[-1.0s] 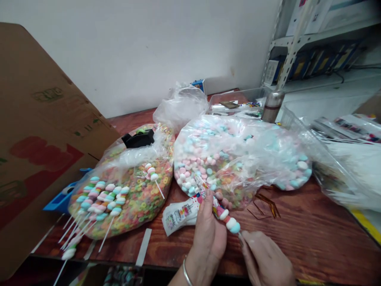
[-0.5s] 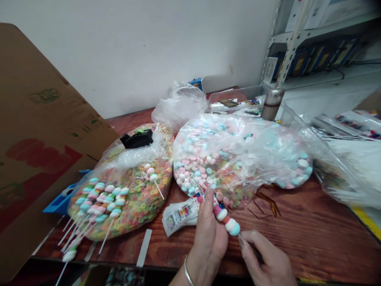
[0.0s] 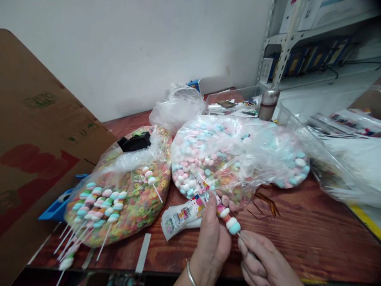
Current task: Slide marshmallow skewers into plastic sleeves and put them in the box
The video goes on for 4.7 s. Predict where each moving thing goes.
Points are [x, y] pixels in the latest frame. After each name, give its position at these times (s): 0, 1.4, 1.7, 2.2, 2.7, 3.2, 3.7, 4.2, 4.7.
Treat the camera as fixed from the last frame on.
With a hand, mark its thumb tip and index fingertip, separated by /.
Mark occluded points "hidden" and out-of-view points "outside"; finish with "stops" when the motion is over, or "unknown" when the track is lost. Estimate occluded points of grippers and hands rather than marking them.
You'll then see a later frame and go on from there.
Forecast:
pastel marshmallow skewer: [224, 213] [225, 205] [225, 201] [219, 206] [208, 210] [192, 212] [228, 211] [233, 205] [233, 204]
printed clear plastic sleeve: [210, 193] [223, 200] [225, 201] [220, 207] [210, 212] [192, 214] [226, 212] [233, 205] [233, 204]
left hand: [213, 191]/[220, 196] [227, 198]/[234, 199] [234, 209]/[246, 211] [232, 222]/[238, 212] [221, 231]/[228, 223] [193, 225]/[195, 222] [206, 223]/[215, 214] [219, 219]/[221, 219] [219, 223]/[225, 215]
right hand: [242, 232]/[244, 257] [240, 231]/[231, 227] [240, 224]/[229, 224] [236, 222]/[234, 233] [223, 233]/[219, 240] [234, 234]/[231, 228] [228, 232]/[227, 239] [225, 223]/[225, 231] [228, 222]/[226, 227]

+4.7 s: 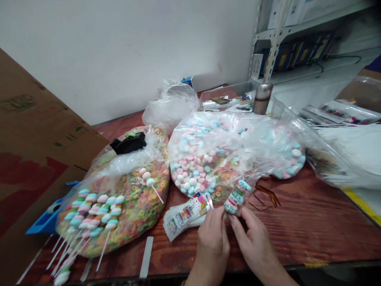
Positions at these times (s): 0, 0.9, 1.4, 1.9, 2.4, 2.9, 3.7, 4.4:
pastel marshmallow skewer: [236, 199] [236, 216] [179, 269] hidden hidden hidden hidden hidden
printed clear plastic sleeve: [236, 199] [236, 218] [181, 263] hidden hidden hidden hidden hidden
gold twist tie: [227, 214] [240, 240] hidden hidden hidden hidden hidden hidden
printed clear plastic sleeve: hidden hidden hidden hidden [199, 209] [215, 201] [231, 182] [221, 206]
left hand: [223, 218]/[228, 210] [219, 231]/[244, 223] [187, 282]/[197, 262] unknown
right hand: [232, 216]/[230, 222] [242, 239]/[247, 250] [205, 258]/[203, 267] [200, 202]/[200, 196] [208, 203]/[204, 204] [220, 193]/[219, 194] [239, 191]/[232, 178] [236, 208]/[237, 217]

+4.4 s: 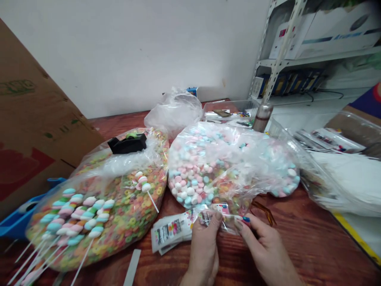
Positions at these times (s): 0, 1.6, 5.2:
printed clear plastic sleeve: [221, 220] outside [200, 213]
left hand: [223, 211]/[219, 212] [71, 283]/[85, 274] [197, 198]/[202, 201]
right hand: [236, 224]/[237, 234] [152, 252]/[153, 246] unknown

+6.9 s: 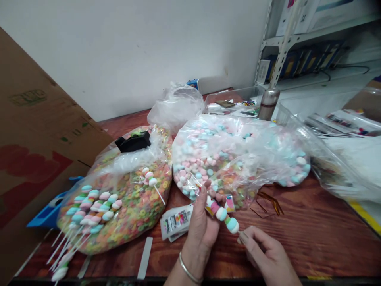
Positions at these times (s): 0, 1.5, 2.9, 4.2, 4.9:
printed clear plastic sleeve: [204, 196] [208, 200] [224, 203] [240, 198] [242, 195]
pastel marshmallow skewer: [221, 213] [210, 203] [222, 201] [242, 196] [242, 195]
gold twist tie: hidden hidden hidden [242, 212] [231, 210]
left hand: [204, 187]/[207, 184] [203, 186]/[203, 181] [232, 214]/[238, 213] [223, 215]/[229, 211] [230, 209]/[232, 209]
right hand: [243, 235]/[246, 252] [242, 240]/[238, 247] [239, 224]/[233, 229] [245, 216]/[246, 232] [234, 215]/[235, 223]

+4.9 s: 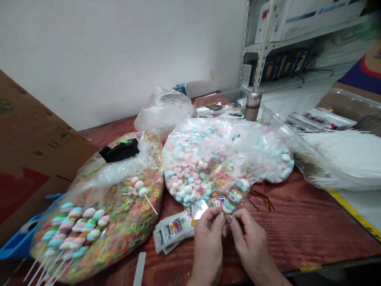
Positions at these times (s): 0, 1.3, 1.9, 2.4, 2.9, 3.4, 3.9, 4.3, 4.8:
printed clear plastic sleeve: [235, 197] [232, 225] hidden hidden hidden hidden hidden hidden hidden
pastel marshmallow skewer: [235, 197] [229, 223] hidden hidden hidden hidden hidden hidden hidden
gold twist tie: [225, 214] [241, 234] hidden hidden hidden hidden hidden hidden hidden
printed clear plastic sleeve: [205, 207] hidden [208, 217] [210, 238] [217, 214] [216, 219] [212, 224] [210, 226] [205, 224]
left hand: [224, 213]/[225, 212] [229, 247]/[239, 234] unknown
right hand: [229, 219]/[230, 227] [237, 239]/[242, 250] [220, 220]/[218, 201] [222, 237]/[223, 248] [238, 221]/[238, 229] [248, 233]/[243, 225] [234, 235]/[227, 228] [229, 233]/[219, 232] [229, 239]/[223, 227]

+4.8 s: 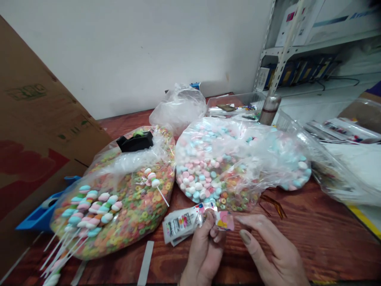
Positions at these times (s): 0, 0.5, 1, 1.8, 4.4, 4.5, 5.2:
printed clear plastic sleeve: [218, 219] [151, 256] [143, 246] [133, 235] [209, 207] [209, 205] [214, 207]
pastel marshmallow skewer: hidden hidden [96, 226] hidden [226, 225] [226, 224] [232, 225]
left hand: [212, 212]/[210, 216] [139, 248]/[147, 252] outside [129, 227]/[129, 236] [208, 198]/[215, 203] [208, 199]/[216, 205] [212, 197]/[222, 204]
right hand: [244, 237]/[238, 224] [193, 242]/[187, 228] [44, 260]/[48, 275] unknown

